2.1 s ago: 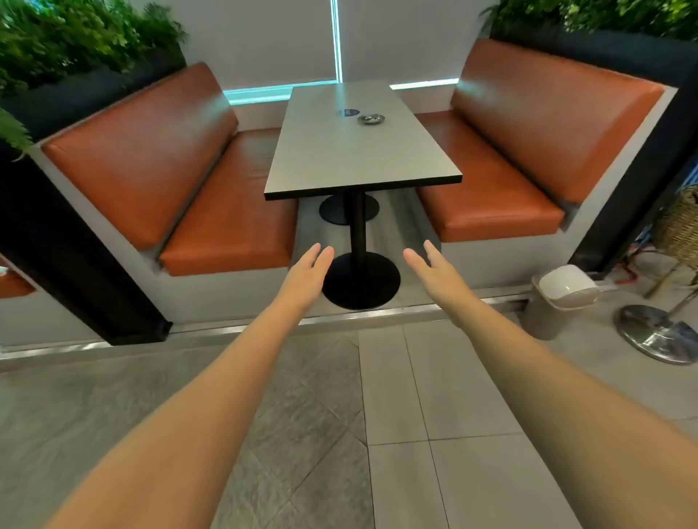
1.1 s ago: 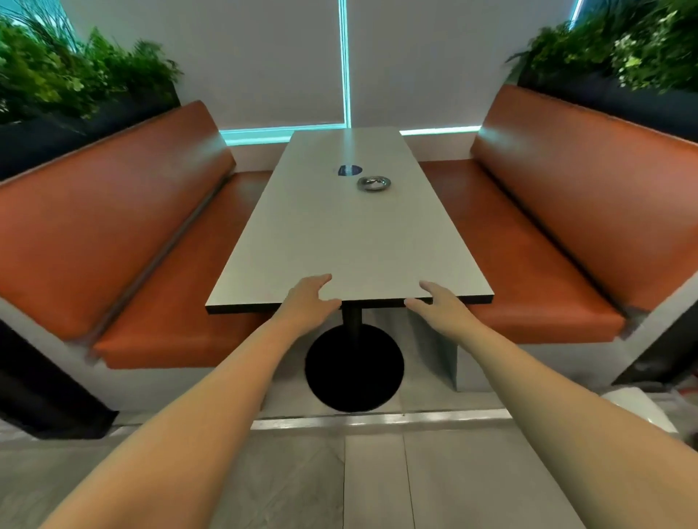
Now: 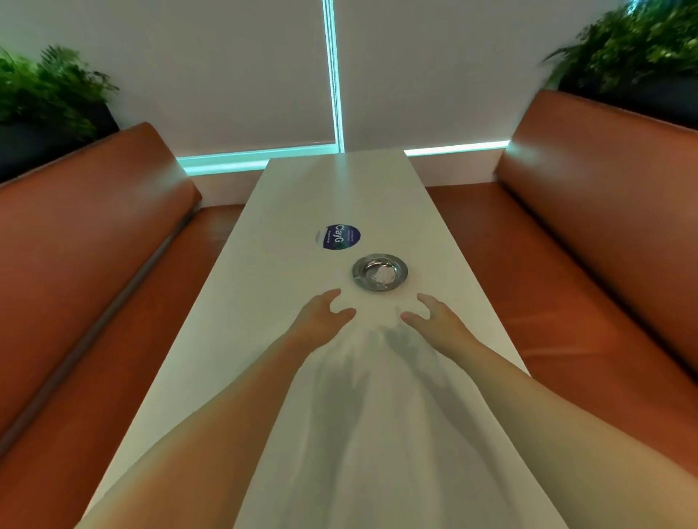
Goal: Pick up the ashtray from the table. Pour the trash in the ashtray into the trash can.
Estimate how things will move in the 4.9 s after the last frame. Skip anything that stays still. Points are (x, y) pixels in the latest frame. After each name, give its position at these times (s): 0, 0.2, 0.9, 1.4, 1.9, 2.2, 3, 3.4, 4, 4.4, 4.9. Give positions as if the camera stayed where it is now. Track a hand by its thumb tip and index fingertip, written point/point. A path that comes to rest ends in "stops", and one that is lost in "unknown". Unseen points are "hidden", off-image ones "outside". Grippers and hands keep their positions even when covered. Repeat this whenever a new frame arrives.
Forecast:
round metal ashtray: (380, 273) (380, 273) (382, 271) (397, 278) (463, 319) (566, 417) hidden hidden outside outside outside
crumpled white tissue scrap: (384, 274) (384, 274) (385, 271) (401, 280) (470, 323) (575, 425) hidden hidden outside outside outside
left hand: (355, 308)/(338, 288) (359, 284)/(343, 272) (354, 277)/(363, 272) (367, 283)/(377, 279) (423, 313)/(418, 291) (508, 394)/(505, 357) outside unknown
right hand: (400, 310)/(416, 291) (400, 284)/(412, 272) (403, 274)/(400, 272) (417, 289)/(415, 280) (494, 338)/(488, 324) (616, 460)/(599, 431) unknown

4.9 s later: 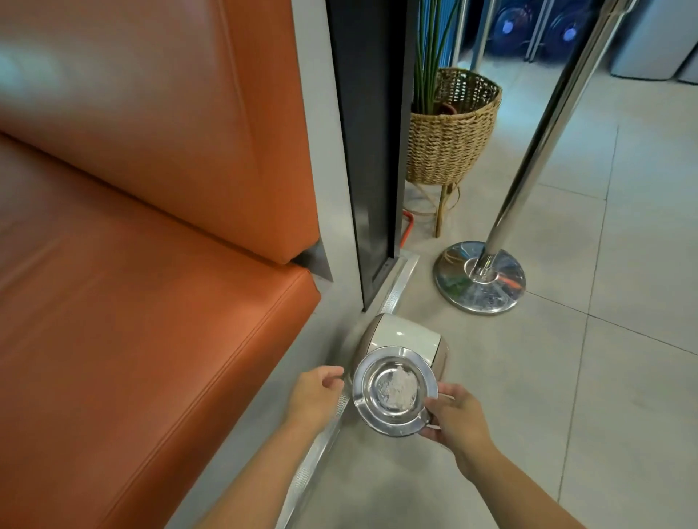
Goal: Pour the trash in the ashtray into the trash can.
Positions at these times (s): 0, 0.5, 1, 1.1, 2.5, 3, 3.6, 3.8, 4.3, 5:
round metal ashtray: (394, 390) (396, 387) (394, 387) (394, 385) (395, 368) (399, 378) (400, 380) (399, 380) (400, 381) (409, 372)
white swing lid of trash can: (406, 338) (405, 342) (411, 332) (412, 332) (424, 321) (419, 320) (418, 320) (418, 320) (417, 323) (415, 327)
left hand: (337, 379)/(341, 367) (374, 345)/(373, 323) (379, 342)/(396, 296) (382, 340)/(397, 297) (390, 330)/(396, 311) (389, 330)/(394, 309) (389, 331)/(392, 312) (389, 331)/(392, 311) (388, 332)/(391, 309) (385, 339)/(390, 323)
right hand: (425, 405)/(424, 394) (418, 398)/(419, 391) (416, 397)/(415, 388) (415, 396)/(416, 388) (407, 364)/(403, 358) (416, 373)/(407, 367) (422, 378)/(413, 371) (420, 378)/(411, 371) (421, 379)/(411, 373) (429, 370)/(432, 369)

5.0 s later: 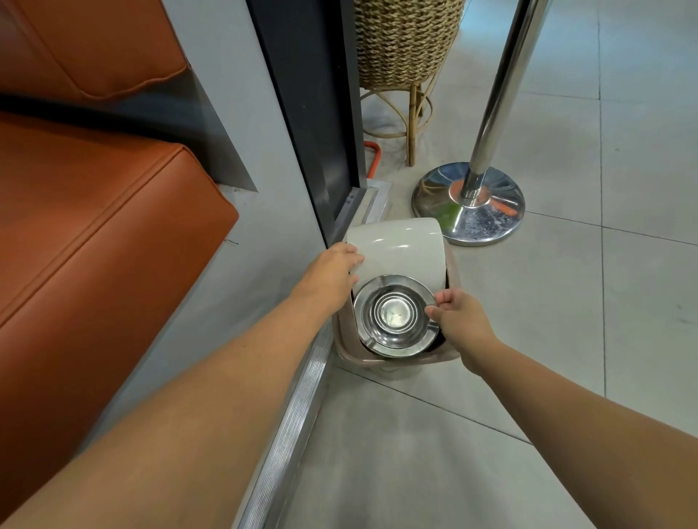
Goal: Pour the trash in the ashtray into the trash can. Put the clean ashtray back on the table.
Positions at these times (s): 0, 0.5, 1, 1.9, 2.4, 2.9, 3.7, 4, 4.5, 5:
round metal ashtray: (396, 315) (401, 296) (366, 255) hidden hidden hidden hidden hidden hidden hidden
white swing lid of trash can: (397, 253) (403, 274) (403, 274) (403, 274) (403, 274) hidden hidden hidden hidden hidden
left hand: (353, 272)/(358, 250) (347, 298)/(353, 290) (245, 284)/(274, 269) unknown
right hand: (426, 308)/(430, 304) (438, 297)/(443, 290) (457, 241)/(459, 212) unknown

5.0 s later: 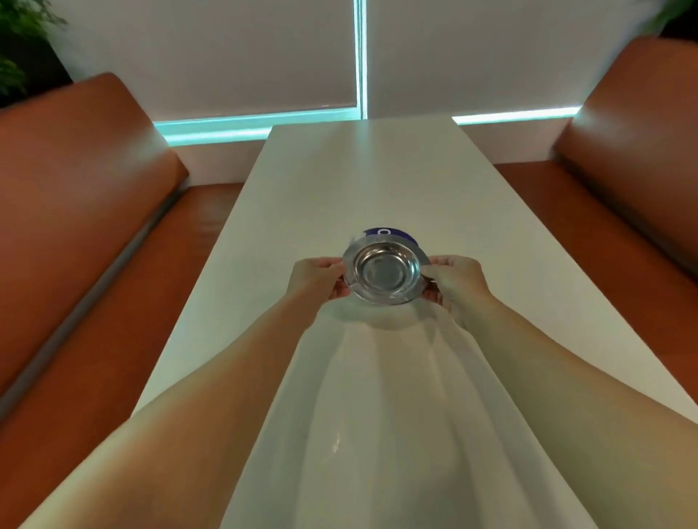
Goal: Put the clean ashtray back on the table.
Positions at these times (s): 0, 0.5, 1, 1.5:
round metal ashtray: (385, 269) (385, 249) stops
left hand: (345, 268)/(351, 268) (350, 247)/(353, 247) stops
right hand: (413, 273)/(416, 267) (415, 256)/(414, 250) (417, 249)/(414, 246) (420, 250)/(420, 249)

